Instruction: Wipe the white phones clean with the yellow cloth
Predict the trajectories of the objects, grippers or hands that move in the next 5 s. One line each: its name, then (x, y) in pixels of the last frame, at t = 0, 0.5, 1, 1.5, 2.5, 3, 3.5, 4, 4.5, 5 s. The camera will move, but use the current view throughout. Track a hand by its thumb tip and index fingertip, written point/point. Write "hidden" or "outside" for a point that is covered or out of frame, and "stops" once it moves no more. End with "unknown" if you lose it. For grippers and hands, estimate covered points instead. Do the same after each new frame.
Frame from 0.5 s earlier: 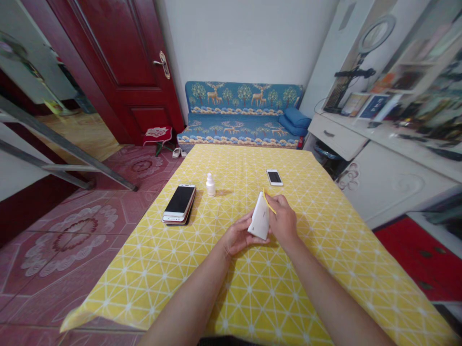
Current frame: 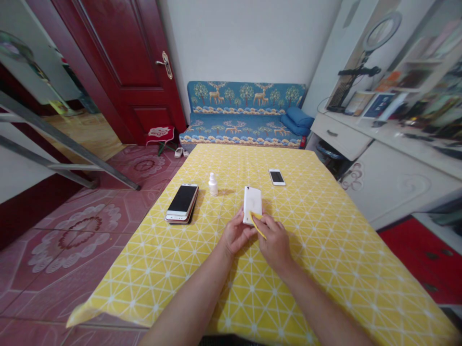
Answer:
white smartphone: (253, 205) (269, 224) (258, 211) (257, 210) (248, 204) (245, 207) (243, 209) (275, 191) (296, 177) (289, 178)
yellow cloth: (257, 225) (282, 202) (281, 207) (275, 216) (258, 230) (265, 228) (265, 231) (265, 235) stops
left hand: (247, 213)/(252, 202) (259, 224)/(272, 215) (248, 213)/(263, 209) (254, 221)/(253, 205) (252, 217)/(247, 204) (248, 214)/(247, 204) (245, 217)/(247, 202) (249, 216)/(256, 203) stops
right hand: (261, 228)/(251, 216) (284, 204)/(275, 195) (280, 205)/(276, 197) (274, 216)/(266, 206) (264, 240)/(248, 231) (268, 235)/(256, 230) (256, 227)/(251, 231) (281, 200)/(281, 207) (301, 181)/(301, 184) (295, 183)/(295, 183)

